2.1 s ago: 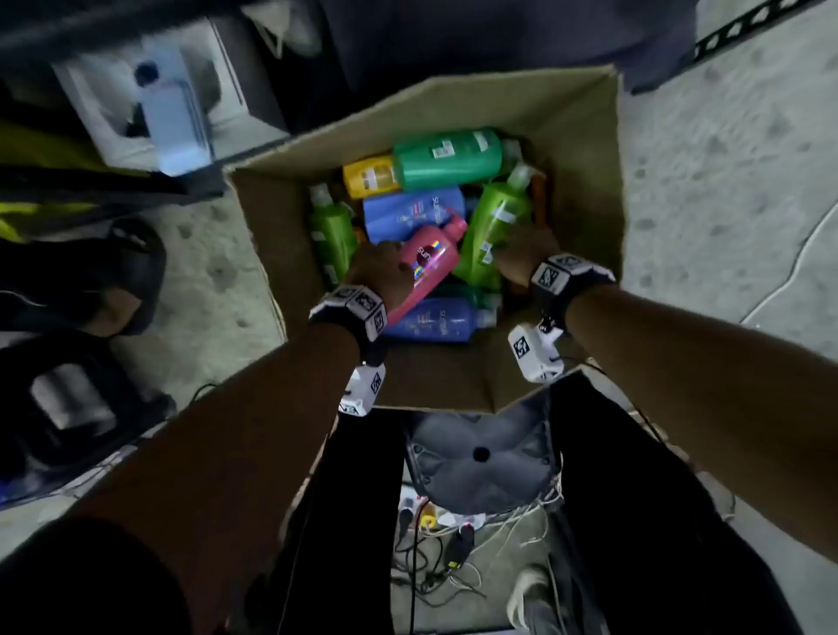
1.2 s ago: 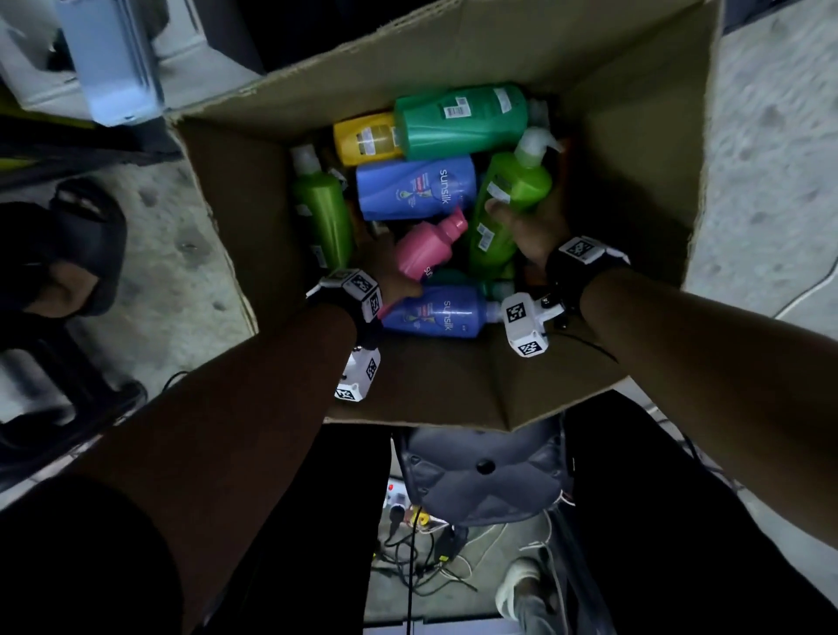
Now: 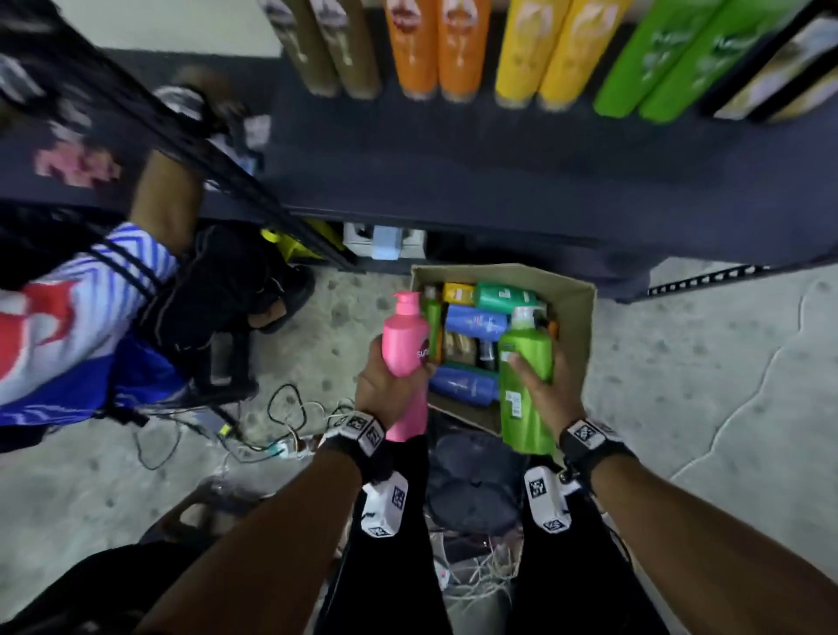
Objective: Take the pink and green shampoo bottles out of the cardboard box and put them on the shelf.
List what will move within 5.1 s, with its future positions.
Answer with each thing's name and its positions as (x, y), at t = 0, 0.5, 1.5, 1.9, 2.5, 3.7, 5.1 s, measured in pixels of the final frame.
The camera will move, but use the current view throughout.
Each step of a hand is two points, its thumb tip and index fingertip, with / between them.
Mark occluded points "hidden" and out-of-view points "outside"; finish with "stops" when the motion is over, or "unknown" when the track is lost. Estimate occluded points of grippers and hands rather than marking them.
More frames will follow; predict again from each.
pink pump shampoo bottle: (406, 363) (379, 319) hidden hidden hidden hidden hidden
lime green pump shampoo bottle: (525, 384) (510, 331) hidden hidden hidden hidden hidden
left hand: (429, 367)/(396, 344) (408, 337)/(355, 299) unknown
right hand: (512, 355)/(531, 336) (489, 325)/(537, 260) unknown

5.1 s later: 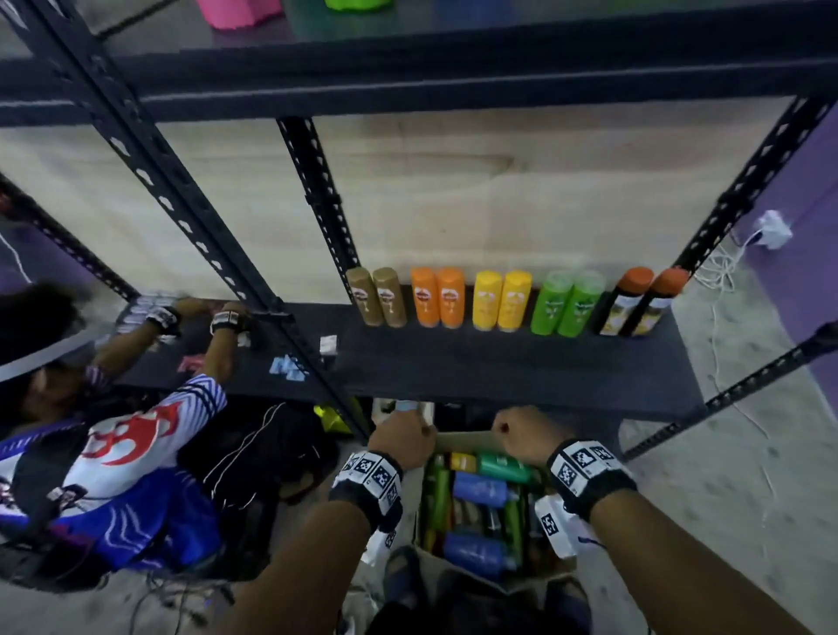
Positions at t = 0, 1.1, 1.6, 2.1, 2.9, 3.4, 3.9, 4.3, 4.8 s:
lime green pump shampoo bottle: (440, 495) (440, 495) (440, 495) (439, 480) (446, 493) (448, 491) (456, 516) (455, 527) (462, 507)
teal green pump shampoo bottle: (503, 467) (503, 467) (503, 467) (503, 467) (501, 466) (515, 469) (513, 519) (516, 543) (528, 514)
left hand: (432, 425)/(418, 437) (453, 507)/(443, 516) (458, 504)/(444, 508) (453, 497)/(443, 492) (459, 507)/(432, 485) (463, 495)/(437, 478) (469, 515)/(448, 501) (475, 521)/(450, 511) (483, 503)/(454, 477)
right hand: (501, 430)/(503, 446) (519, 531)/(523, 549) (507, 527)/(506, 535) (515, 493)/(521, 491) (512, 459)/(509, 466) (520, 465)/(524, 470) (506, 504)/(515, 503) (502, 525)/(517, 520) (514, 477)/(518, 474)

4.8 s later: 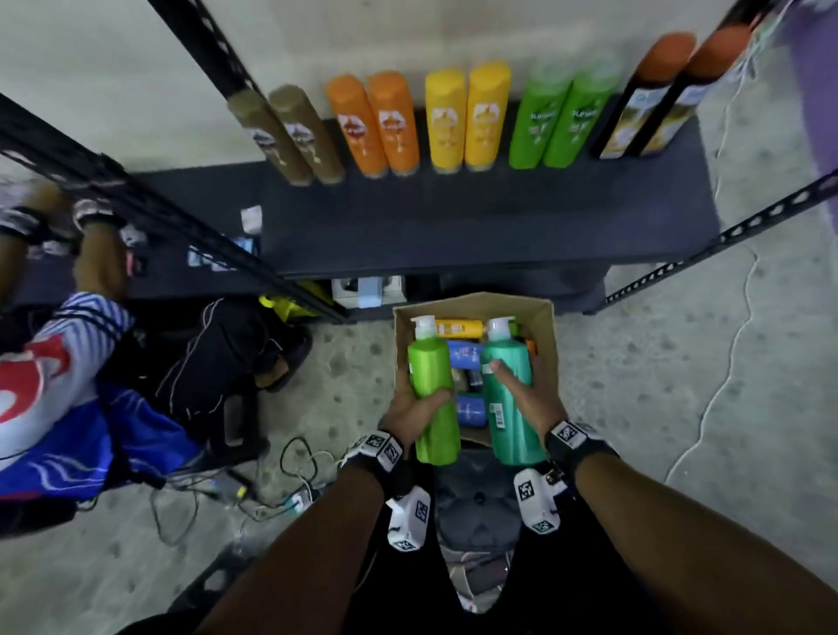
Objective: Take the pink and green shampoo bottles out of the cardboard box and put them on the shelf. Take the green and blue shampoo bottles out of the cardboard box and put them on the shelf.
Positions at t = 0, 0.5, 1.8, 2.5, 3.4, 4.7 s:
lime green pump shampoo bottle: (433, 395) (419, 316) hidden hidden hidden hidden
teal green pump shampoo bottle: (509, 397) (520, 311) hidden hidden hidden hidden
left hand: (456, 393)/(422, 363) (448, 312)/(400, 269) unknown
right hand: (492, 358)/(496, 350) (512, 277)/(531, 239) unknown

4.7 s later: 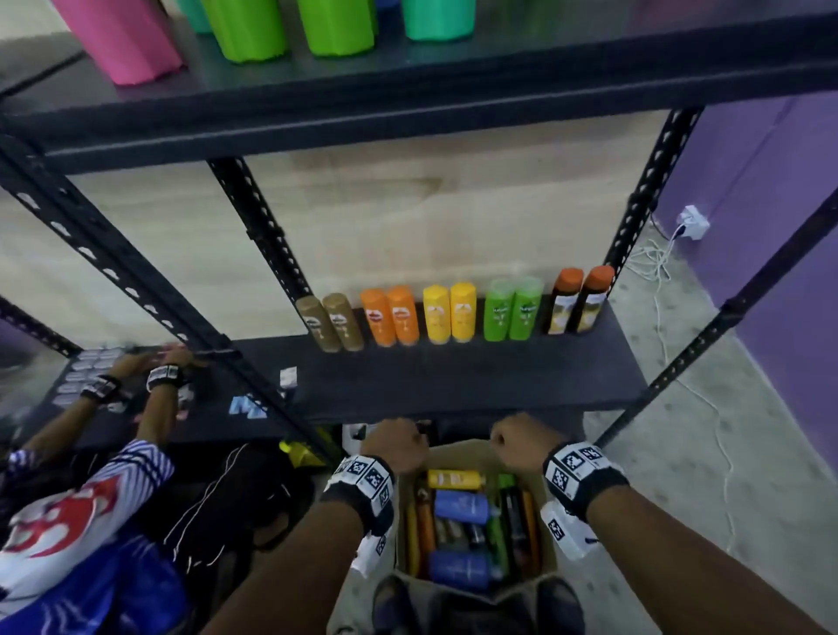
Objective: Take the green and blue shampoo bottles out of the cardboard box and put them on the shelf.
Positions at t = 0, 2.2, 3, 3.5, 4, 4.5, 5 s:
blue pump shampoo bottle: (461, 567) (474, 563) (438, 521) (428, 513) (426, 512) (428, 500) (426, 512)
teal green pump shampoo bottle: hidden (481, 551) (465, 560) (460, 537) (461, 538) (471, 484) (480, 511)
left hand: (422, 434)/(408, 452) (461, 571)/(463, 555) (440, 546)/(433, 516) (435, 529)/(423, 517) (435, 529)/(421, 520) (441, 502)/(424, 499) (440, 517)/(424, 503)
right hand: (499, 442)/(504, 456) (513, 545)/(513, 548) (478, 575)/(490, 565) (462, 522)/(479, 524) (457, 539)/(466, 530) (467, 478)/(471, 469) (468, 488)/(475, 487)

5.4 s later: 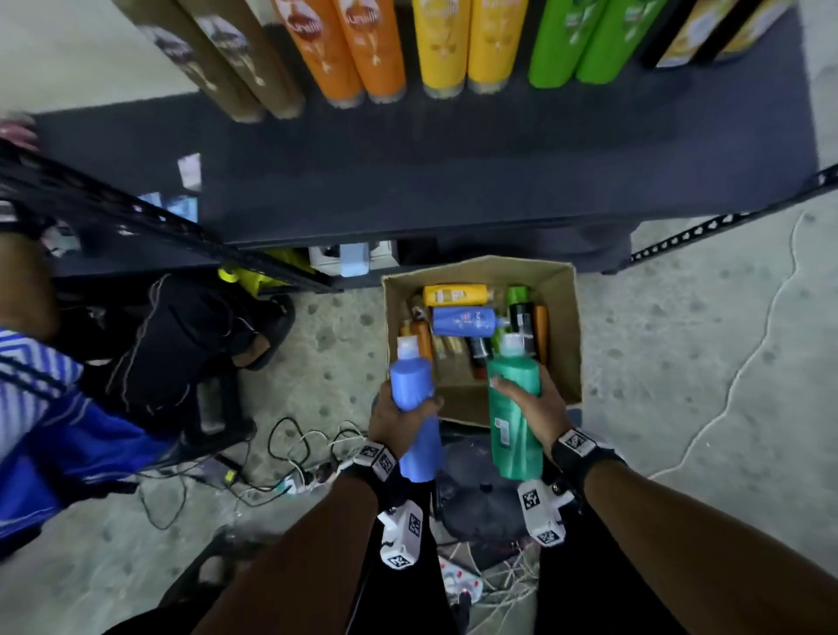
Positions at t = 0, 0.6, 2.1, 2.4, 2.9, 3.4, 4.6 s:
blue pump shampoo bottle: (415, 414) (414, 358) hidden hidden hidden hidden hidden
teal green pump shampoo bottle: (515, 414) (576, 384) hidden hidden hidden hidden hidden
left hand: (436, 401)/(413, 386) (453, 365)/(412, 329) unknown
right hand: (492, 381)/(505, 364) (535, 339)/(573, 279) unknown

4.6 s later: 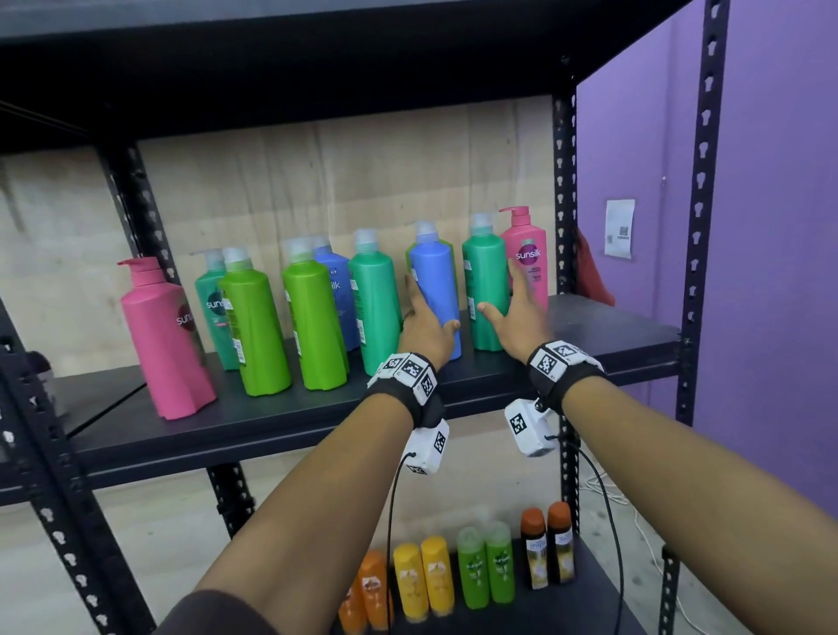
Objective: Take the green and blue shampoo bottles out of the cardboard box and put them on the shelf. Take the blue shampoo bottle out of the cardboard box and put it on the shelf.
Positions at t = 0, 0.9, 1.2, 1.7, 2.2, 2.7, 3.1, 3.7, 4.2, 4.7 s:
blue pump shampoo bottle: (435, 293) (437, 310) (437, 310) (437, 310) hidden hidden hidden hidden hidden hidden
left hand: (456, 322)/(408, 275) (450, 416)/(449, 428) (441, 556)/(434, 569) outside outside outside outside outside outside outside
right hand: (483, 304)/(512, 260) (510, 424)/(511, 431) (506, 548)/(516, 560) outside outside outside outside outside outside outside

